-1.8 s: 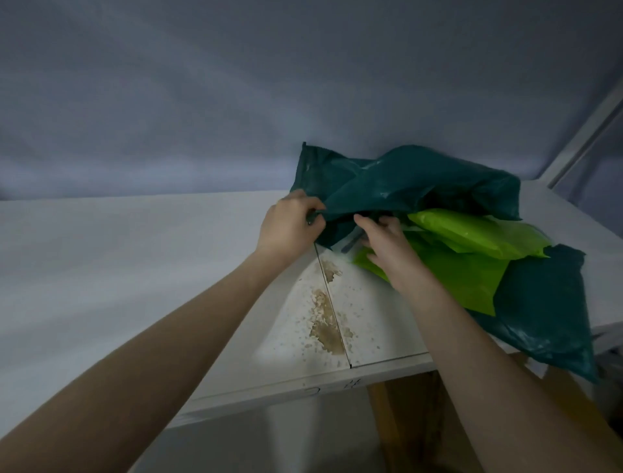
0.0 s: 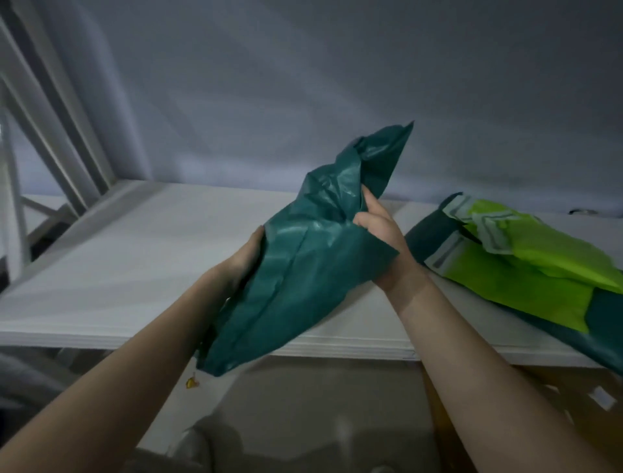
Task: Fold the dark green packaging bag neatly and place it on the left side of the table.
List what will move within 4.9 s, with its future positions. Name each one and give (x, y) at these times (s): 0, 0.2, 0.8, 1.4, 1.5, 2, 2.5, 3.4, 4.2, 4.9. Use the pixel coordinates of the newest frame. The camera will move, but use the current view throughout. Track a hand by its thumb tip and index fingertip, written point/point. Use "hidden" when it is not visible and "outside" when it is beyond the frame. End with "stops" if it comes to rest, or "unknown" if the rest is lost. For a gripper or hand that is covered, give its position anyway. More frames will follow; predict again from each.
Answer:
dark green packaging bag: (307, 252) (306, 256) (262, 318) (225, 257) (210, 232) (312, 224) (299, 258) (295, 251) (299, 250) (301, 258)
left hand: (271, 240)/(280, 247) (272, 220)/(281, 233) (241, 254)/(252, 209) (278, 185)/(300, 187) (278, 180)/(302, 173) (252, 203)/(228, 201) (239, 221)/(241, 237) (227, 250)/(226, 267) (208, 234)/(208, 248) (239, 223)/(233, 245)
right hand: (344, 228)/(337, 180) (351, 226)/(342, 182) (357, 265)/(392, 230) (298, 224)/(295, 169) (297, 212)/(305, 186) (351, 223)/(350, 241) (367, 242)/(360, 247) (372, 251)/(373, 272) (386, 246)/(380, 263) (379, 237)/(379, 258)

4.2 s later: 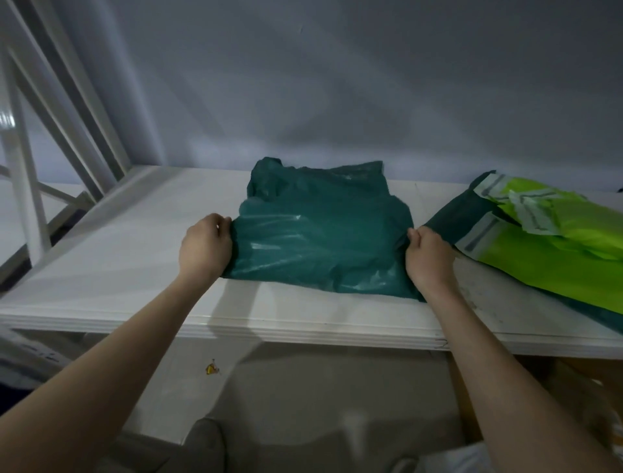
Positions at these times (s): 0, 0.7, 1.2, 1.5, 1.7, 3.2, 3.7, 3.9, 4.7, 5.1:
dark green packaging bag: (319, 232) (321, 242) (318, 238) (321, 242) (322, 242) (317, 253) (326, 248) (325, 247) (321, 261) (321, 254)
left hand: (223, 217)/(223, 231) (255, 205)/(250, 229) (240, 209)/(252, 208) (251, 202)/(244, 228) (238, 208)/(248, 228) (234, 224)/(226, 212) (286, 227)/(280, 206) (297, 229)/(279, 204) (253, 202)/(253, 204) (250, 192)/(250, 193)
right hand: (415, 227)/(408, 246) (405, 219)/(405, 241) (395, 215)/(393, 222) (397, 221)/(393, 239) (403, 222)/(399, 232) (394, 234)/(394, 238) (366, 231)/(374, 210) (366, 231)/(373, 208) (390, 220)/(392, 225) (395, 215)/(395, 209)

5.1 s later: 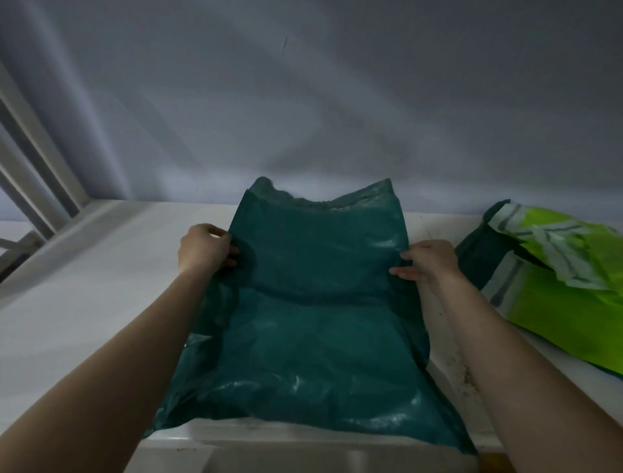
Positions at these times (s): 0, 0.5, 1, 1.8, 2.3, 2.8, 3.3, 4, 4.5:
dark green packaging bag: (313, 310) (327, 263) (329, 265) (326, 310) (327, 303) (316, 304) (326, 301) (336, 305) (341, 303)
left hand: (226, 234)/(227, 235) (230, 221)/(236, 211) (234, 229)/(241, 228) (228, 269)/(234, 256) (234, 283)/(232, 255) (255, 243)/(260, 234) (284, 262)/(278, 248) (215, 318)/(209, 302) (230, 331)/(231, 324)
right hand: (402, 259)/(402, 254) (419, 249)/(414, 239) (431, 246)/(426, 244) (432, 296)/(429, 268) (428, 287)/(415, 280) (352, 252)/(357, 233) (332, 256)/(349, 241) (253, 393)/(249, 346) (263, 392)/(254, 342)

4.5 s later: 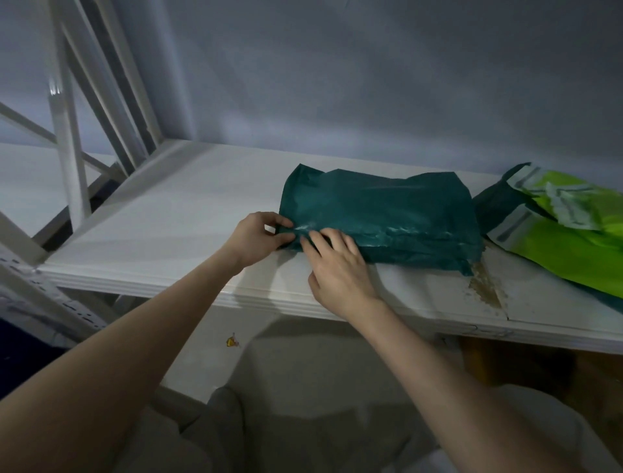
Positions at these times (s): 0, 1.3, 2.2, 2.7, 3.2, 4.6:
dark green packaging bag: (380, 217) (371, 206) (351, 194) (353, 193) (368, 195) (319, 203)
left hand: (293, 234)/(293, 229) (357, 252)/(352, 221) (388, 248)/(399, 209) (383, 257)/(395, 214) (380, 222)/(369, 222) (286, 190)/(288, 151)
right hand: (317, 276)/(311, 242) (385, 263)/(383, 220) (400, 262)/(403, 223) (437, 260)/(430, 259) (418, 222)/(426, 203) (336, 210)/(356, 185)

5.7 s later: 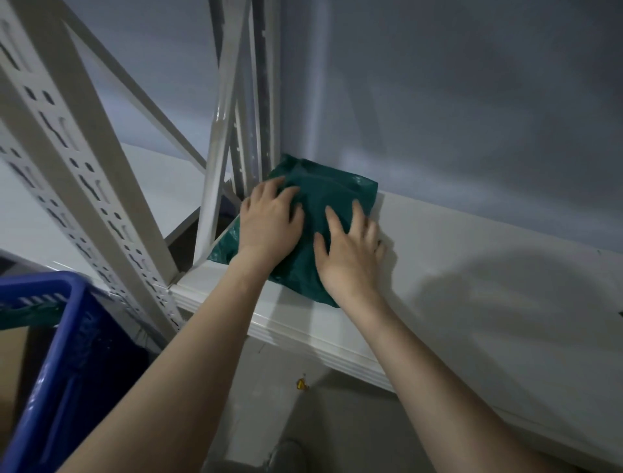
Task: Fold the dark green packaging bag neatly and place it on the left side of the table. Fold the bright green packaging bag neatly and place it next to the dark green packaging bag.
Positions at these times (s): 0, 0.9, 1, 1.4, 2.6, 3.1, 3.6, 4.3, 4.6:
bright green packaging bag: outside outside outside outside outside outside (532, 311) (510, 331) (506, 332)
left hand: (299, 200)/(296, 180) (470, 218)/(455, 177) (522, 231)/(507, 188) outside outside outside (550, 313)/(526, 286) (551, 342)/(515, 312) (536, 347)/(510, 308)
right hand: (318, 230)/(329, 203) (513, 252)/(532, 214) (578, 266)/(596, 227) outside outside outside (593, 319)/(594, 311) (539, 338)/(536, 314) (544, 354)/(522, 316)

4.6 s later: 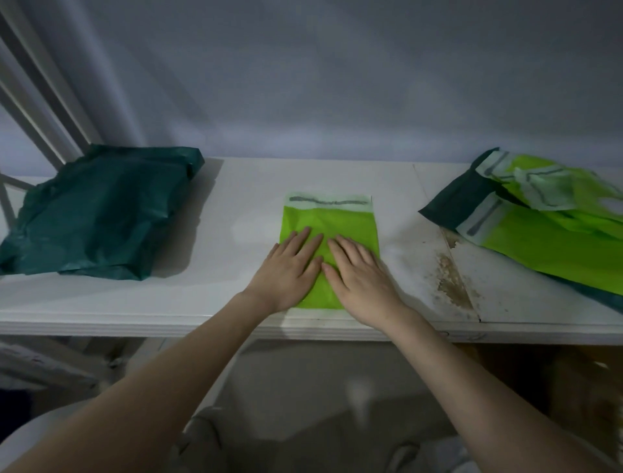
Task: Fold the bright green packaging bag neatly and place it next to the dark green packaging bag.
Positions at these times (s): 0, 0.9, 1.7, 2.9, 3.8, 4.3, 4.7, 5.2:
bright green packaging bag: (328, 254) (328, 259) (328, 263) (336, 254) (334, 267) (338, 272) stops
left hand: (325, 258)/(320, 232) (315, 240)/(313, 241) (285, 230)/(274, 221) (295, 205)/(299, 213) (298, 230)/(302, 224) (300, 260)/(306, 247) (304, 272)/(303, 242) (301, 281)/(299, 242)
right hand: (322, 262)/(327, 236) (330, 244)/(336, 250) (366, 244)/(381, 224) (395, 205)/(375, 227) (372, 242)/(368, 233) (365, 251)/(361, 256) (367, 274)/(357, 248) (368, 274)/(374, 244)

